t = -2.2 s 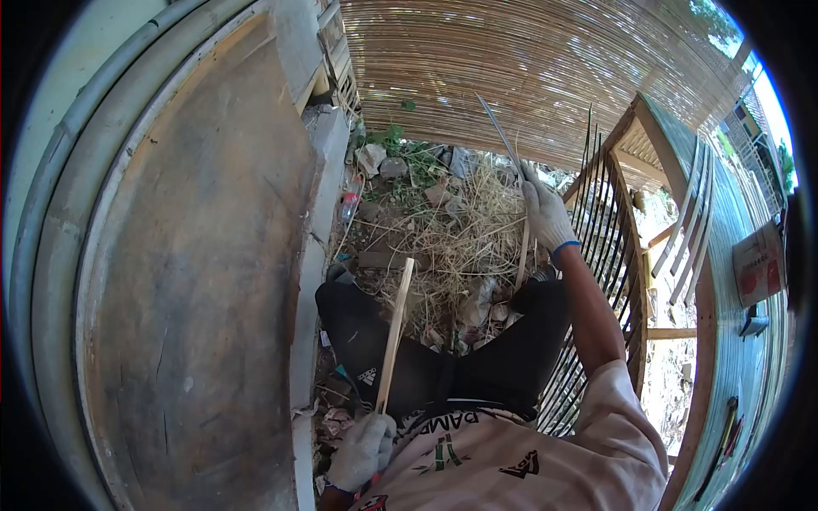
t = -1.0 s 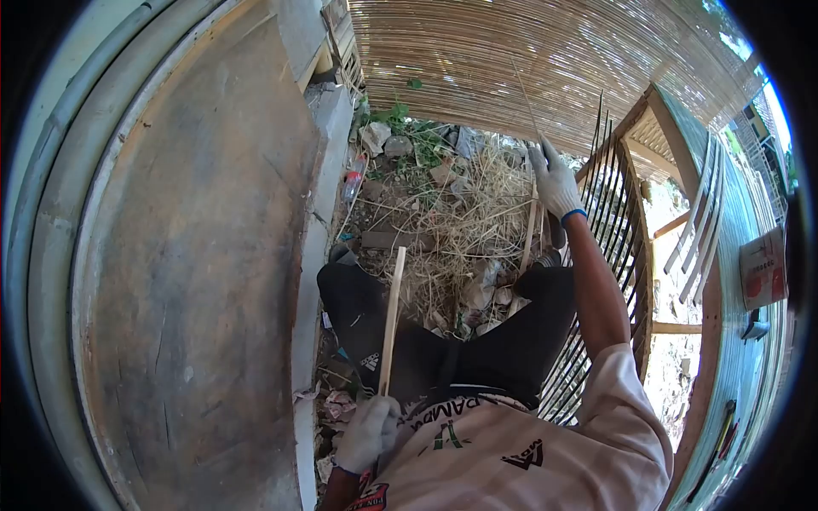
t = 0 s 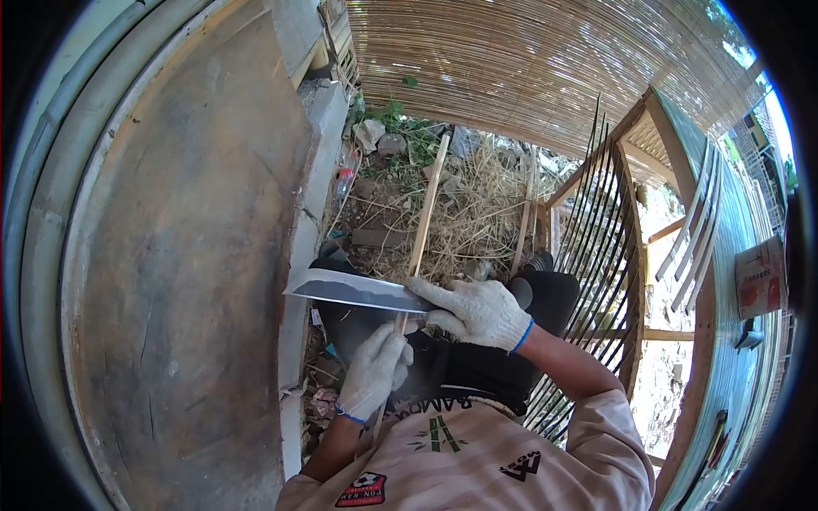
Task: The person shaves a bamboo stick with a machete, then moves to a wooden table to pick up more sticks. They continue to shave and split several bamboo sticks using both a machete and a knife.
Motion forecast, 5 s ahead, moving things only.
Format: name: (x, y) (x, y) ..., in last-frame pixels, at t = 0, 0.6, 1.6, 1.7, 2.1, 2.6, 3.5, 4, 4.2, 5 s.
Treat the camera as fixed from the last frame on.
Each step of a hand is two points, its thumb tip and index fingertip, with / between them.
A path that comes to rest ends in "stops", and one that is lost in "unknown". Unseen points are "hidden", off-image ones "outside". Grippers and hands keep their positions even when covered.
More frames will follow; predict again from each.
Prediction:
thin bamboo stick: (410, 284) (415, 315) (430, 306) (432, 295) (431, 277) (417, 267) (413, 264) (430, 269) (434, 280) (422, 314)
machete with dark handle: (396, 298) (433, 211) (461, 196) (472, 179) (460, 176) (397, 287) (388, 303) (418, 273) (445, 216) (492, 158)
left hand: (399, 335)/(413, 333) (397, 369)/(410, 364) (411, 362)/(426, 359) (407, 365)/(421, 360) (396, 369)/(408, 366) (396, 346)/(407, 351) (396, 337)/(407, 340) (404, 354)/(413, 358) (402, 366)/(411, 370) (381, 394)/(391, 402)
right hand: (431, 319)/(415, 279) (458, 243)/(454, 209) (455, 237)/(454, 234) (460, 216)/(459, 220) (478, 208)/(488, 177) (432, 313)/(417, 272) (423, 327)/(412, 286) (451, 291)/(443, 251) (470, 251)/(470, 215) (507, 190)/(509, 168)

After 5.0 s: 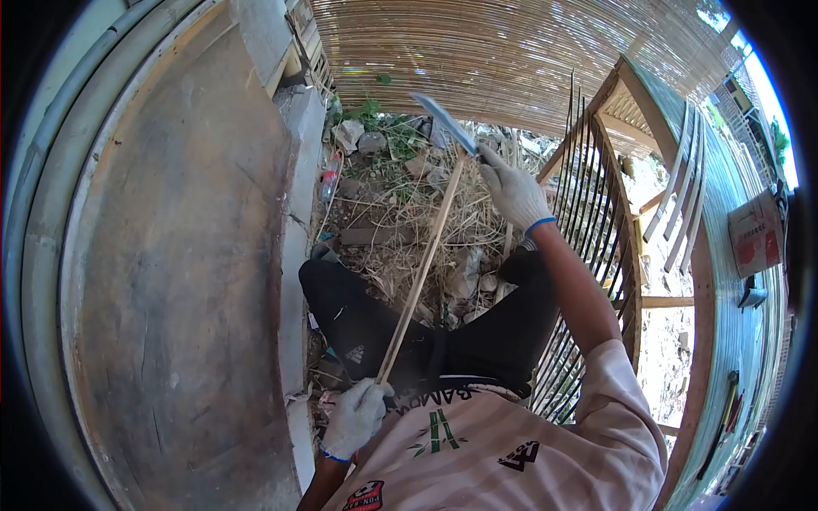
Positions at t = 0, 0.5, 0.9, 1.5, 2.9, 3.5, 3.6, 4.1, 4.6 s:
thin bamboo stick: (412, 301) (438, 253) (436, 227) (420, 239) (440, 254) (412, 229) (412, 236) (402, 245) (424, 246)
machete with dark handle: (465, 141) (459, 166) (434, 181) (415, 208) (467, 145) (398, 254) (396, 278) (388, 310) (402, 280)
left hand: (379, 386)/(390, 393) (416, 327)/(430, 331) (411, 328)/(423, 327) (400, 330)/(409, 330) (388, 381)/(403, 384) (395, 320)/(407, 313) (399, 321)/(403, 321) (392, 322)/(401, 326) (402, 342)/(403, 310)
right hand: (483, 170)/(484, 149) (443, 199)/(451, 210) (455, 218)/(467, 175) (444, 238)/(435, 205) (488, 174)/(485, 142) (429, 288)/(431, 277) (422, 305)/(426, 280) (421, 333)/(399, 294) (437, 307)/(421, 266)

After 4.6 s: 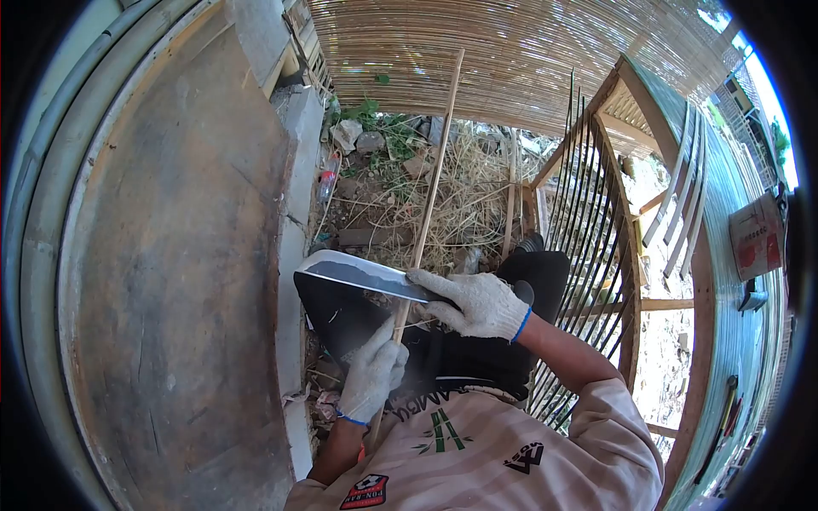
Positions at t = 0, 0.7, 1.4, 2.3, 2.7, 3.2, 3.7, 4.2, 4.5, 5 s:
thin bamboo stick: (419, 249) (439, 251) (447, 274) (435, 246) (435, 251) (447, 253) (443, 262) (445, 273) stops
machete with dark handle: (396, 284) (413, 261) (479, 162) (402, 314) (384, 326) (420, 255) (437, 215) (464, 186) (490, 163) (467, 195)
left hand: (396, 346)/(398, 313) (395, 366)/(401, 336) (375, 394)/(386, 367) (392, 338)/(407, 349) (391, 344)/(403, 356) (384, 369)/(394, 378) (372, 384)/(384, 393) (361, 403)/(370, 408) (351, 414)/(361, 420) (353, 408)/(363, 413)
right hand: (431, 311)/(416, 270) (450, 285)/(436, 242) (498, 197)/(501, 165) (415, 303)/(414, 330) (400, 317)/(407, 346) (434, 255)/(434, 287) (452, 217)/(444, 248) (478, 189)/(475, 220) (497, 166)/(486, 198) (479, 198)/(483, 228)

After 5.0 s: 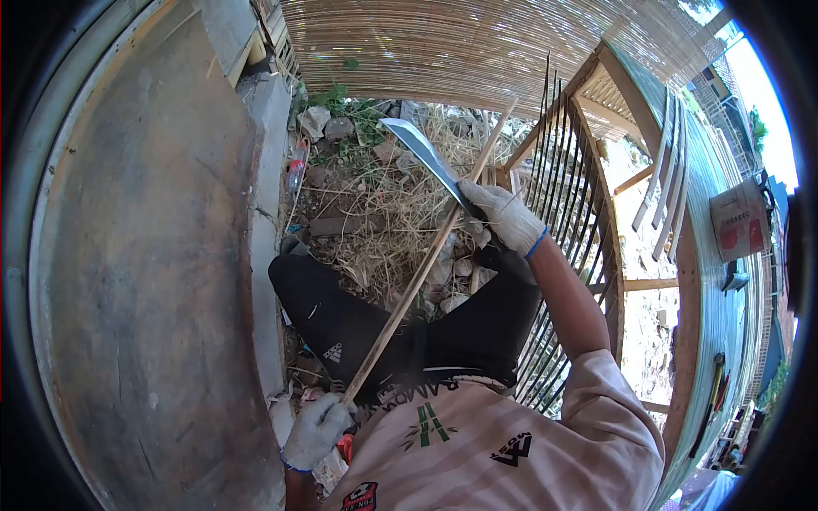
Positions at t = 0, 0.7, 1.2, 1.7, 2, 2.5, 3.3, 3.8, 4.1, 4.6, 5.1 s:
thin bamboo stick: (426, 268) (421, 267) (422, 284) (426, 253) (427, 268) (424, 261) (420, 273) (422, 197) (421, 209) (424, 212) (432, 228)
machete with dark handle: (447, 180) (461, 141) (504, 116) (432, 196) (471, 156) (436, 190) (500, 129) (385, 269) (385, 265) (386, 261) (436, 182)
left hand: (342, 409)/(353, 413) (339, 412)/(348, 416) (326, 425)/(335, 430) (343, 394)/(357, 403) (332, 412)/(343, 418) (336, 409)/(348, 415) (331, 414)/(345, 417) (391, 299)/(393, 300) (388, 301)/(387, 294) (393, 300)/(390, 286) (389, 324)/(384, 310)
right hand: (461, 183)/(465, 214) (473, 145)/(465, 176) (510, 120)/(497, 142) (448, 199)/(447, 225) (482, 161)/(468, 186) (451, 194)/(449, 213) (513, 128)/(499, 159) (396, 263)/(392, 282) (395, 258)/(396, 285) (399, 260)/(400, 282) (449, 188)/(446, 220)

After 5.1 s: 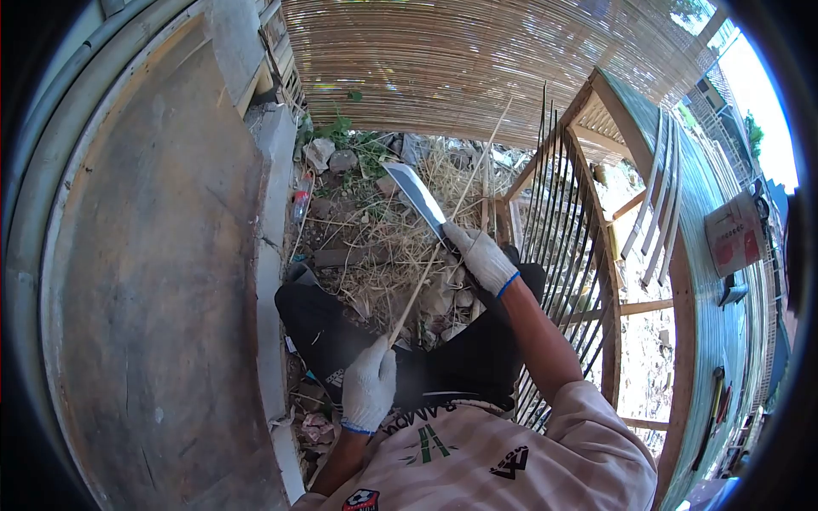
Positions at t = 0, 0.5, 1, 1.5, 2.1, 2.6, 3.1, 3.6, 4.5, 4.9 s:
thin bamboo stick: (431, 262) (425, 260) (434, 264) (413, 259) (425, 251) (408, 245) (406, 247) (419, 254) (419, 246) (416, 255)
machete with dark handle: (435, 218) (398, 278) (438, 216) (379, 308) (404, 247) (380, 287) (376, 298) (395, 275) (384, 303) (390, 283)
left hand: (390, 352)/(385, 340) (394, 336)/(391, 315) (390, 364)/(387, 348) (385, 345)/(381, 327) (394, 354)/(390, 338) (396, 351)/(393, 339) (389, 355)/(387, 343) (397, 361)/(397, 350) (399, 360)/(408, 363) (394, 369)/(405, 371)
right hand: (446, 224)/(444, 254) (410, 282)/(406, 299) (450, 227)/(446, 249) (390, 310)/(395, 332) (417, 253)/(417, 275) (395, 295)/(393, 312) (388, 299)/(395, 321) (409, 282)/(410, 306) (399, 306)/(405, 329) (403, 283)/(412, 305)

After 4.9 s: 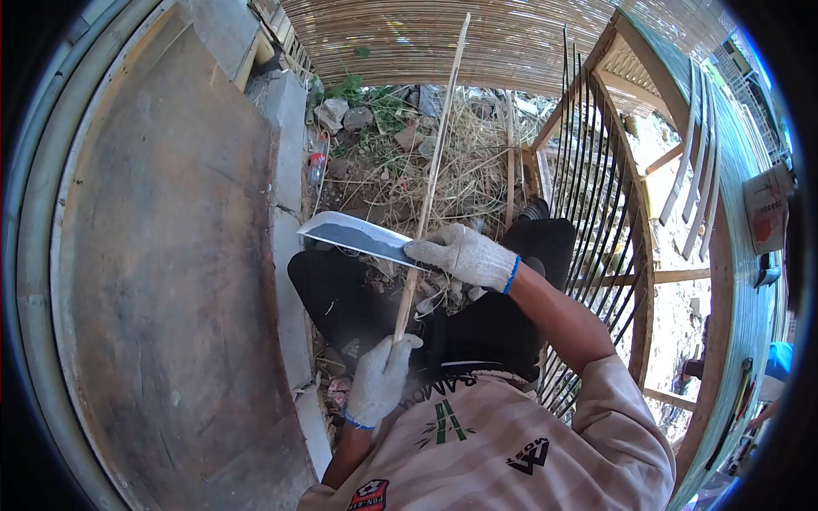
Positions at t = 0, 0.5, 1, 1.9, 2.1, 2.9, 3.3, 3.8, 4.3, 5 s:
thin bamboo stick: (426, 215) (439, 209) (424, 218) (434, 225) (436, 234) (433, 229) (438, 256) (367, 186) (398, 125) (357, 141)
machete with dark handle: (395, 248) (399, 256) (391, 250) (408, 230) (422, 197) (425, 177) (493, 99) (480, 207) (474, 250) (485, 157)
left hand: (403, 341)/(416, 342) (405, 340)/(414, 335) (396, 346)/(399, 339) (394, 358)/(405, 357) (393, 364)/(404, 365) (390, 368)/(403, 369) (366, 415)/(377, 417) (346, 345)/(345, 337) (369, 311)/(357, 300) (324, 340)/(322, 327)
right hand: (408, 248)/(422, 270) (415, 259)/(427, 287) (404, 250)/(419, 273) (424, 234)/(429, 255) (437, 203)/(447, 226) (438, 182)/(448, 198) (501, 106)/(498, 133) (460, 220)/(459, 223) (443, 280)/(442, 283) (492, 178)/(482, 186)

